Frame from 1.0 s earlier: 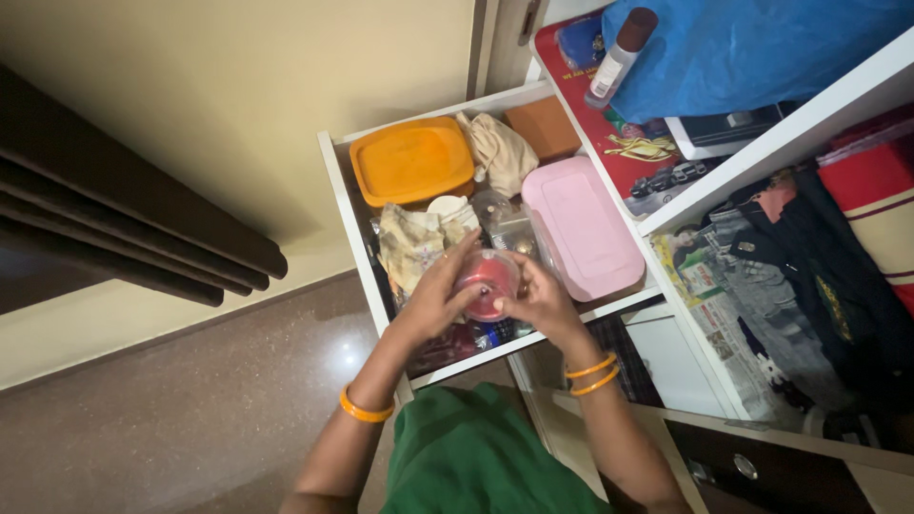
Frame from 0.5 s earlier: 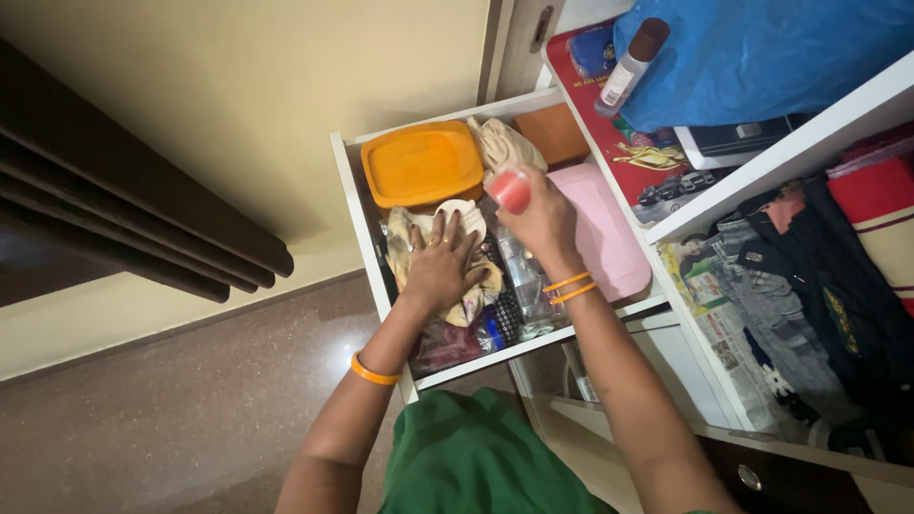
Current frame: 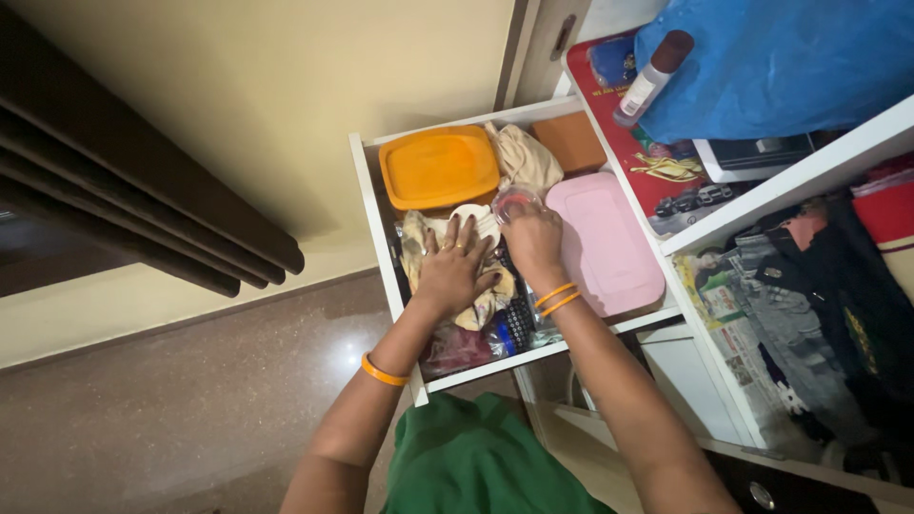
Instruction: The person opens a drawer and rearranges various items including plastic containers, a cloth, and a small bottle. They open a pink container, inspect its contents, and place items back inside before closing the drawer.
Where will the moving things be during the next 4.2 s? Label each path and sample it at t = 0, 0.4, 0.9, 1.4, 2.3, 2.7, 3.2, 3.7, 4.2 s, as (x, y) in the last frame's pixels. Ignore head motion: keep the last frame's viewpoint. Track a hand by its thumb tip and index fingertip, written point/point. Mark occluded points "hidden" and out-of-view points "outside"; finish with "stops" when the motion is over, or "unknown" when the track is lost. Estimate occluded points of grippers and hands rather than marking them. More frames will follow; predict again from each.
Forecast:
crumpled beige cloth: (524, 156) (524, 156) (520, 144) (517, 143) (514, 144) (513, 140) (525, 143) stops
right hand: (499, 225)/(514, 212) (504, 180)/(508, 182) (501, 176)/(511, 168) (503, 181)/(504, 174) (522, 149)/(521, 142) (519, 162)/(510, 156) (518, 165)/(515, 164) (510, 171)/(509, 171) (504, 170)/(506, 167)

